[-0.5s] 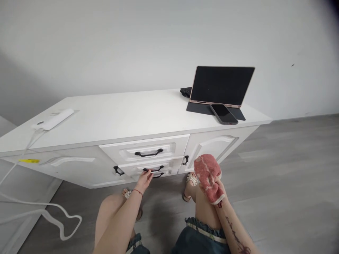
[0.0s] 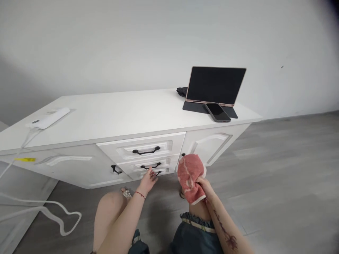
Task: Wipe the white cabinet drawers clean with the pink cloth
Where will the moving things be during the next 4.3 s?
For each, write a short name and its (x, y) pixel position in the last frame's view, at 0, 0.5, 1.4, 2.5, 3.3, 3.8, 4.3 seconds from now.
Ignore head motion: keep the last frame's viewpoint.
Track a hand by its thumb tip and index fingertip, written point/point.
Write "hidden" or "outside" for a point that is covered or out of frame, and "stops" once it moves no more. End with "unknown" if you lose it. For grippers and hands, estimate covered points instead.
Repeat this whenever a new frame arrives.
pink cloth: (192, 193) (169, 229) outside (170, 223) (194, 204) (212, 207) hidden
white drawer with black handle: (145, 148) (145, 148) (145, 148) (145, 148) (144, 148) (145, 157) (146, 184)
left hand: (153, 167)/(153, 170) (157, 221)/(152, 202) (145, 248)/(142, 231) (158, 198)/(157, 189) (142, 155)/(141, 154) (142, 161)/(141, 163) (139, 193)/(138, 193)

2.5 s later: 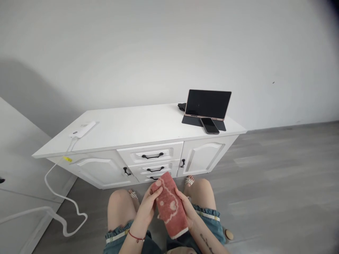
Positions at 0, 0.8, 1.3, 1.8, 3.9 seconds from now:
pink cloth: (169, 205) (187, 195) (200, 198) hidden (142, 162)
white drawer with black handle: (151, 154) (151, 154) (152, 160) (153, 181) (154, 196)
left hand: (162, 188)/(161, 183) (150, 159)/(149, 158) (150, 163)/(149, 165) (148, 187)/(147, 187) (150, 200)/(148, 200)
right hand: (173, 189)/(164, 195) (191, 184)/(180, 186) (195, 190)/(190, 192) unknown

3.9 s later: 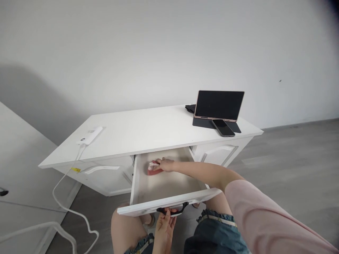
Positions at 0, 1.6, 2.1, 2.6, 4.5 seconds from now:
pink cloth: (154, 168) (171, 156) hidden hidden (151, 188)
white drawer with black handle: (171, 205) (171, 204) (171, 205) (172, 204) (169, 185)
left hand: (168, 211)/(166, 211) (167, 210)/(164, 211) (168, 210)/(166, 210) (168, 210)/(167, 209) (166, 190)/(165, 188)
right hand: (159, 170)/(154, 169) (180, 161)/(171, 154) unknown

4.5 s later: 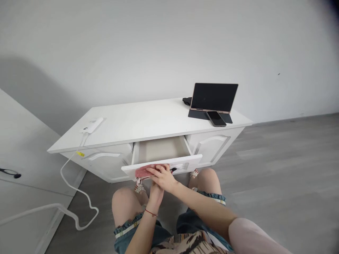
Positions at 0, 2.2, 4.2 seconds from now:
pink cloth: (147, 171) (146, 173) (206, 173)
white drawer with black handle: (163, 167) (164, 167) (162, 145)
left hand: (161, 172)/(160, 170) (140, 198)/(138, 197) (159, 150)/(157, 150)
right hand: (154, 178)/(151, 176) (146, 169)/(144, 171) (207, 171)/(202, 170)

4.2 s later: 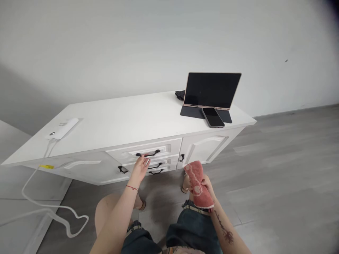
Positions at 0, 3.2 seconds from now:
pink cloth: (198, 185) (165, 175)
white drawer with black handle: (154, 164) (155, 200)
left hand: (144, 156)/(143, 157) (162, 207)/(158, 207)
right hand: (199, 182)/(193, 180) (163, 178)/(158, 173)

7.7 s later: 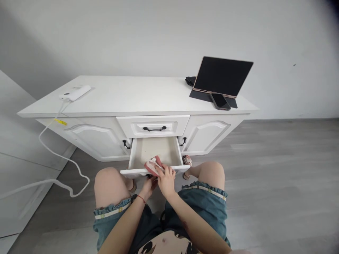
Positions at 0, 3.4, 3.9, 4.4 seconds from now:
pink cloth: (154, 166) (165, 169) (175, 168) (181, 164)
white drawer with black handle: (156, 172) (156, 162) stops
left hand: (156, 175)/(156, 173) (153, 167)/(150, 168) stops
right hand: (160, 175)/(155, 166) (166, 166)/(167, 167) (174, 164)/(176, 165) (180, 163)/(183, 162)

